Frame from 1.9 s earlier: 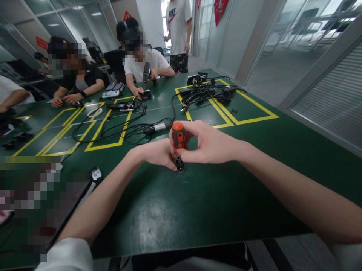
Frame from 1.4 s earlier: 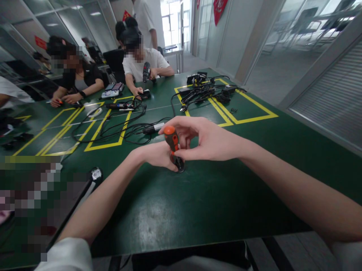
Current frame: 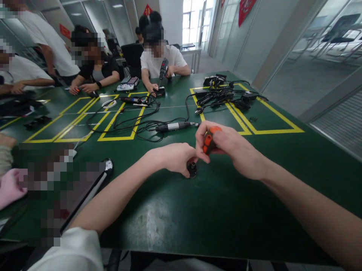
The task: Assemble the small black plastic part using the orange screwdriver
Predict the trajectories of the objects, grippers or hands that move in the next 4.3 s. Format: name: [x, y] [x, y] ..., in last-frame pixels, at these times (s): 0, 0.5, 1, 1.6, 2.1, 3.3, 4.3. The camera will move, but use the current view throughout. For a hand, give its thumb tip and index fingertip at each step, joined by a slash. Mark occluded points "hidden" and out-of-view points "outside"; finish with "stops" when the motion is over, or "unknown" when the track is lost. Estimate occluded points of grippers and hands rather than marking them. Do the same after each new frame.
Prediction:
orange and gray screwdriver: [209, 142] [206, 144] [214, 140] [217, 146] [218, 143] [212, 141] [211, 142]
left hand: [188, 176]/[190, 169] [187, 175]/[192, 170] [187, 175]/[193, 168] [190, 182]/[199, 169] [192, 181]/[194, 167] [189, 178]/[190, 170] [189, 177]/[191, 168]
right hand: [202, 135]/[206, 149] [204, 126]/[201, 141] [210, 127]/[206, 144] [216, 122]/[207, 148] [216, 115]/[209, 148] [213, 121]/[211, 138] [212, 124]/[207, 138]

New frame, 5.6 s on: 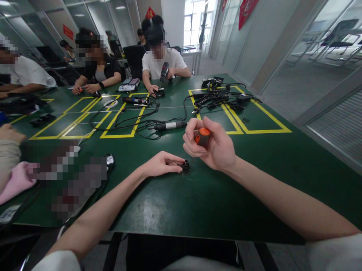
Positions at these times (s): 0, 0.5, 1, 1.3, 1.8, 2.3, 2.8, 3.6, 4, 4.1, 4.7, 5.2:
orange and gray screwdriver: [202, 137] [201, 137] [205, 137] [202, 138] [201, 137] [202, 139] [204, 138] [198, 140] [207, 134] [205, 135] [198, 133] [193, 136]
left hand: [182, 172]/[186, 162] [185, 174]/[184, 166] [187, 175]/[188, 168] [186, 175]/[189, 165] [188, 175]/[188, 168] [189, 176]/[187, 168] [188, 175]/[191, 168] [193, 183]/[190, 166] [191, 178]/[179, 174] [190, 175]/[177, 173] [187, 171]/[186, 158] [185, 167]/[184, 164]
right hand: [201, 115]/[195, 140] [198, 117]/[194, 139] [201, 119]/[203, 147] [200, 121]/[199, 136] [200, 123]/[201, 136] [202, 123]/[200, 137] [206, 123]/[201, 136] [196, 125]/[198, 140] [195, 133]/[197, 140] [185, 136]/[192, 135] [183, 142]/[187, 140] [186, 150]/[189, 148]

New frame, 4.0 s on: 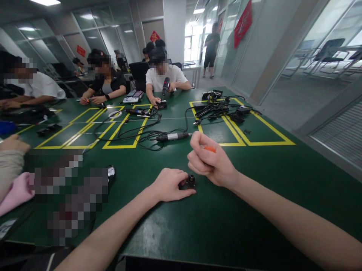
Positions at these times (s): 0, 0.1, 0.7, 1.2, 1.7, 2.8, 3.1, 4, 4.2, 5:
orange and gray screwdriver: [209, 150] [207, 151] [200, 146] [195, 149] [198, 151] [192, 151] [201, 150] [198, 156] [204, 152] [206, 162]
small black plastic part: [188, 183] [188, 180] [188, 173] [186, 175] [188, 175] [183, 175] stops
left hand: [194, 193]/[181, 187] [193, 189]/[179, 186] [190, 185]/[189, 170] [188, 180]/[186, 177] [185, 179]/[187, 171] [188, 181]/[190, 173] stops
right hand: [198, 149]/[199, 155] [187, 151]/[194, 150] [185, 155]/[190, 153] [189, 163]/[192, 162] [192, 168]/[191, 164] [190, 170]/[192, 164] [188, 171]/[195, 166] [193, 166]/[191, 171] [195, 165]/[192, 167] [189, 171]/[194, 172]

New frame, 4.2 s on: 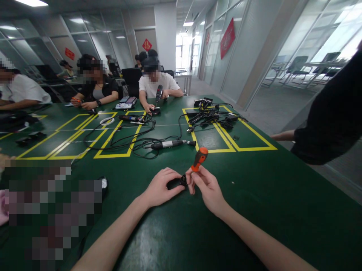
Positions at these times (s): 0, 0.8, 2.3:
orange and gray screwdriver: [199, 160] [201, 170] [196, 162]
right hand: [191, 173]/[188, 175] [186, 179]/[190, 180] [189, 175]/[187, 177]

